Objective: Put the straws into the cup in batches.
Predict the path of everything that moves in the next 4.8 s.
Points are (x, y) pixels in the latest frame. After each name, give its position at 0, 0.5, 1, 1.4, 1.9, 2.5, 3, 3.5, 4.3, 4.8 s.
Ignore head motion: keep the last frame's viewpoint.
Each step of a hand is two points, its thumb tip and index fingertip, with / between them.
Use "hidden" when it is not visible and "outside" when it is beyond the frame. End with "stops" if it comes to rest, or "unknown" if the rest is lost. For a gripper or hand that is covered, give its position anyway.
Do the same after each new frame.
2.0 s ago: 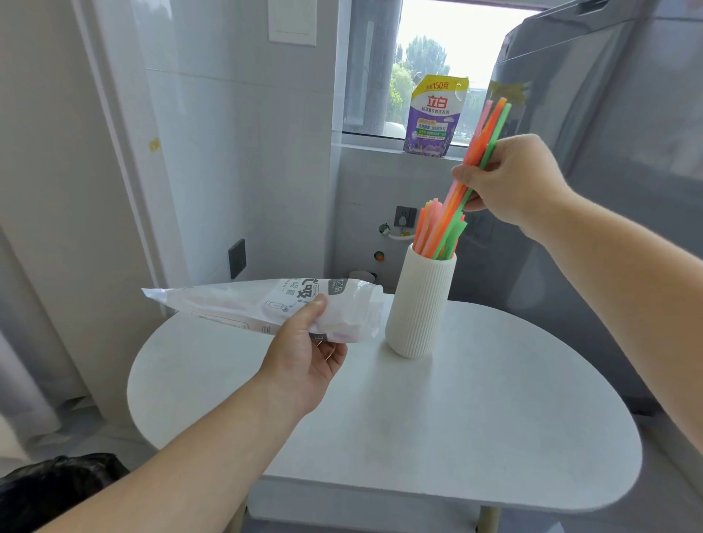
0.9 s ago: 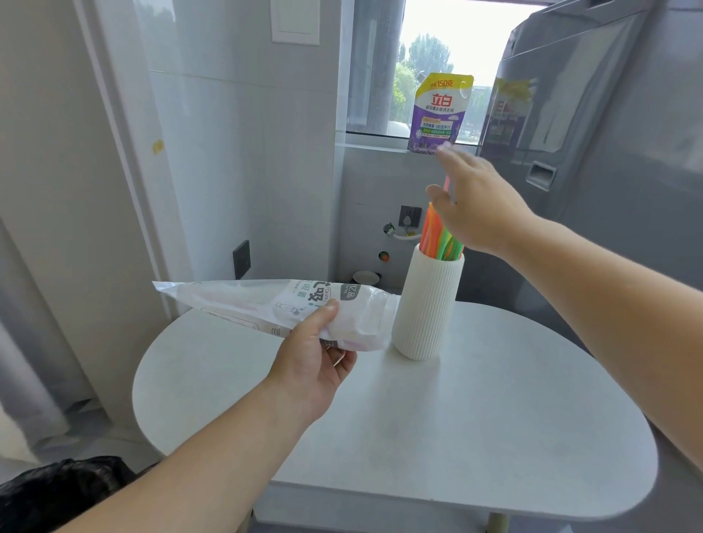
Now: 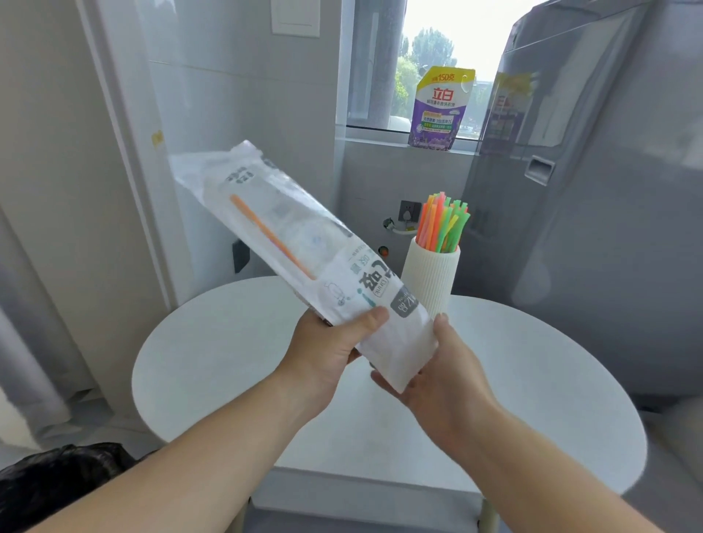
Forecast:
translucent plastic straw package: (308, 255) (325, 238) (296, 248) (297, 238) (328, 241) (353, 244) (341, 246) (301, 225) (296, 280) (300, 285)
bunch of orange and purple straws: (302, 267) (348, 288) (337, 305) (337, 300) (342, 297) (359, 298) (352, 296) (343, 317) (399, 302) (405, 290)
left hand: (385, 315)/(375, 289) (391, 329)/(384, 293) (365, 304)/(361, 275) (372, 317)/(378, 283) (382, 291)/(383, 277) (398, 333)/(401, 307) (396, 340)/(398, 311) (374, 306)/(368, 280) (361, 291)/(366, 288) (363, 284)/(365, 280)
right hand: (436, 314)/(398, 317) (422, 334)/(378, 347) (395, 358)/(390, 360) (456, 312)/(394, 332) (409, 333)/(373, 347) (392, 343)/(363, 352) (403, 333)/(371, 340) (391, 349)/(372, 372) (454, 285)/(436, 284) (455, 273)/(428, 274)

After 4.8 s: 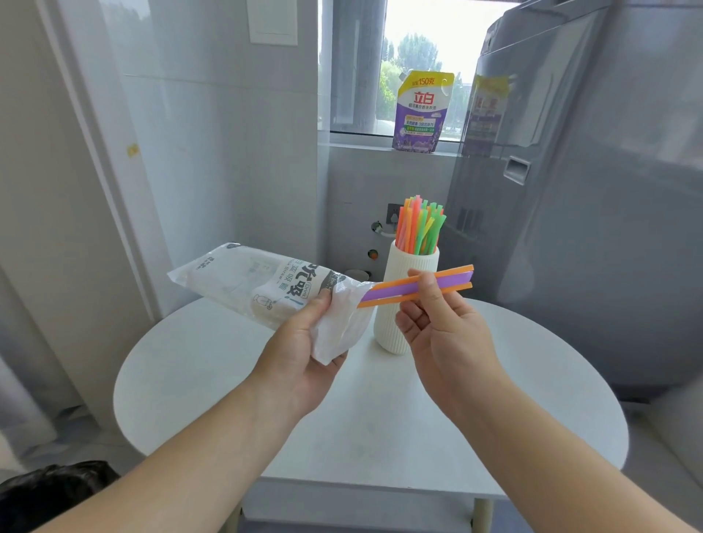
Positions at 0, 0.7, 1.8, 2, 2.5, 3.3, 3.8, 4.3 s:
translucent plastic straw package: (277, 292) (230, 289) (244, 285) (248, 285) stops
bunch of orange and purple straws: (379, 293) (498, 229) (504, 176) (491, 175) (450, 162) (432, 167) (431, 166) (431, 175)
left hand: (340, 289)/(342, 285) (300, 281)/(297, 274) (312, 291)/(311, 282) stops
right hand: (426, 275)/(402, 276) (554, 200)/(534, 208) (530, 135)/(516, 155) (513, 135)/(502, 152) (450, 123)/(458, 140) (424, 124)/(437, 137) (417, 119)/(436, 133) (417, 136)/(436, 152)

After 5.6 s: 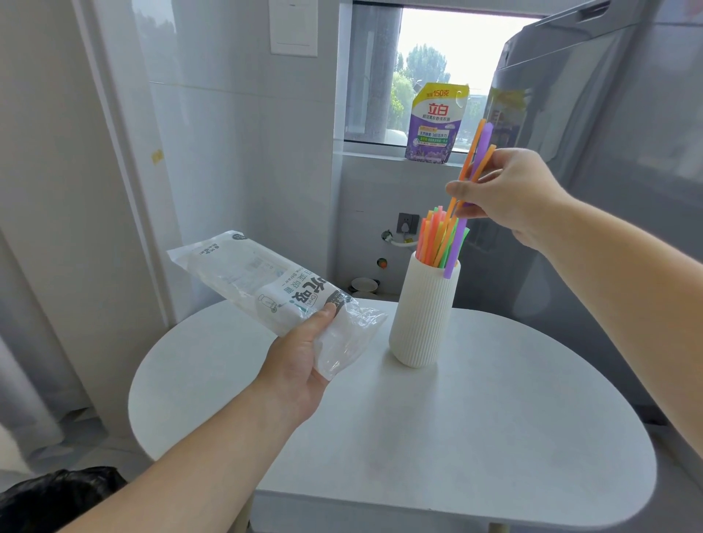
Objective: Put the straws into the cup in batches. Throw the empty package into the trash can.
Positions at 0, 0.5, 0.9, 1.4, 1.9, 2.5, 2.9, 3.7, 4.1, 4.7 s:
translucent plastic straw package: (278, 293) (277, 292) (277, 292) (278, 293) (279, 293) (280, 292) (279, 292) (286, 293) (291, 309) outside
bunch of orange and purple straws: (465, 201) (464, 196) (464, 197) (467, 200) (454, 215) (449, 224) (443, 251) (441, 258) (441, 258) hidden
left hand: (340, 305)/(340, 296) (341, 305)/(342, 296) (342, 304)/(341, 295) (342, 306)/(342, 296) (343, 306)/(343, 297) (341, 304)/(340, 296) (342, 306)/(341, 299) (348, 309)/(350, 301) (333, 334)/(339, 323) outside
right hand: (446, 179)/(461, 170) (448, 175)/(460, 167) (456, 172)/(464, 164) (469, 179)/(467, 171) (440, 210)/(469, 172) (447, 185)/(453, 157) (426, 214)/(440, 180) (438, 216)/(444, 192) (365, 345)/(348, 374) (124, 500)/outside

